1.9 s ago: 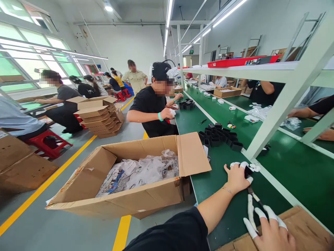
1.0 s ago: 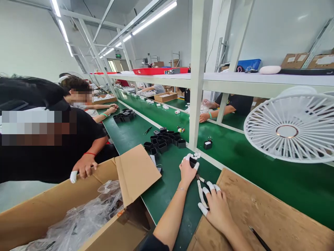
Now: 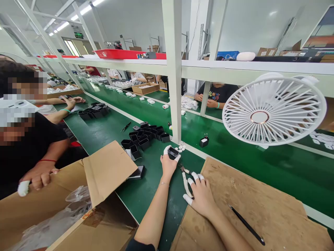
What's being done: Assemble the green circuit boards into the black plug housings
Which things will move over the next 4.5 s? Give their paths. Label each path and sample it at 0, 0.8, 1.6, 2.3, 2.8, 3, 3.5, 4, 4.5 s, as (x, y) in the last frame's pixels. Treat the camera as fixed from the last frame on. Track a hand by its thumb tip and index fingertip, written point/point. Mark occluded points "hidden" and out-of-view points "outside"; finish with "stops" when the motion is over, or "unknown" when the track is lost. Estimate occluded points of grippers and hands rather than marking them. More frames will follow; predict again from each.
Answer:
black plug housing: (173, 153) (179, 154) (181, 156) (171, 153) (176, 151) (176, 152) (197, 153) (195, 155) (193, 153)
green circuit board with black pronged cover: (170, 127) (170, 127) (170, 127) (191, 136) (197, 138) (195, 151) (209, 152) (199, 151) (199, 151)
left hand: (177, 156)/(170, 146) (186, 159)/(177, 146) (189, 160)/(179, 150) (177, 151)/(170, 150) (182, 153)/(176, 150) (184, 152)/(181, 147) (210, 169)/(205, 141) (208, 162)/(205, 138) (206, 161)/(204, 138)
right hand: (187, 194)/(188, 180) (187, 194)/(188, 180) (186, 194)/(188, 180) (189, 135)/(192, 133) (201, 133)/(195, 134) (205, 142)/(197, 142) (223, 175)/(231, 143) (202, 172)/(212, 142) (199, 173)/(210, 146)

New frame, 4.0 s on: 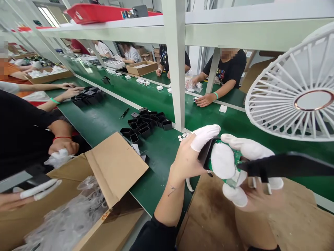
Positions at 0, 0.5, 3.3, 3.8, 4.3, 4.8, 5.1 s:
black plug housing: (207, 153) (205, 152) hidden hidden hidden (211, 144) (200, 164)
green circuit board with black pronged cover: (225, 162) (222, 159) (228, 158) (229, 159) (230, 156) (218, 145) (202, 178)
right hand: (219, 178)/(238, 141) (213, 179)/(239, 149) (224, 176)/(241, 140) (224, 179)/(234, 144) (220, 172)/(249, 141) (211, 153)/(218, 127) (205, 165)/(198, 143)

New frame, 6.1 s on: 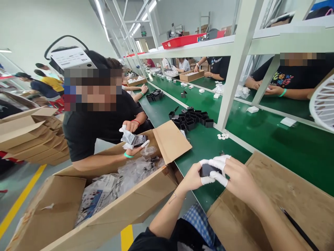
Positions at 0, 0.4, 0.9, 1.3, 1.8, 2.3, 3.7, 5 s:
black plug housing: (209, 172) (207, 165) (203, 167) (204, 167) (206, 167) (205, 165) (193, 162) (237, 135)
green circuit board with black pronged cover: (210, 171) (208, 163) (204, 166) (206, 166) (207, 166) (207, 164) (195, 161) hidden
left hand: (217, 180)/(213, 166) (212, 169)/(208, 161) (199, 169)/(202, 159) (199, 170)/(203, 160) (199, 173)/(204, 160) (201, 170)/(202, 157) (191, 165)/(192, 155) (230, 136)/(239, 131)
right hand: (213, 172)/(207, 163) (212, 164)/(208, 158) (203, 166)/(201, 161) (203, 166)/(202, 162) (207, 167)/(209, 155) (225, 156)/(221, 150) (226, 154)/(219, 152) (238, 149)/(231, 150)

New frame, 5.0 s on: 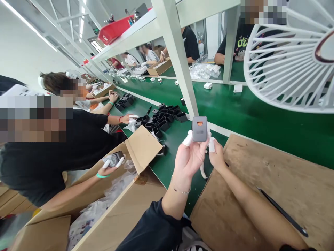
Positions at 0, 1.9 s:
black plug housing: (199, 129) (206, 143)
left hand: (192, 133)/(200, 124) (199, 145)/(195, 134)
right hand: (209, 141)/(204, 143) (221, 137)/(206, 130)

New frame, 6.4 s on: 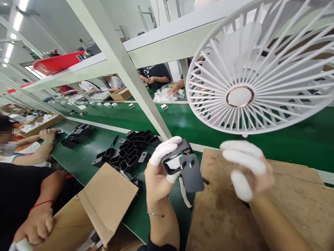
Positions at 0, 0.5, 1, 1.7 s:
black plug housing: (176, 156) (193, 162) (190, 168) (195, 167)
green circuit board with black pronged cover: (178, 161) (193, 165) (191, 172) (196, 171)
left hand: (184, 174)/(177, 148) (195, 177)/(195, 152) (195, 185)/(196, 156) (196, 177)/(196, 156)

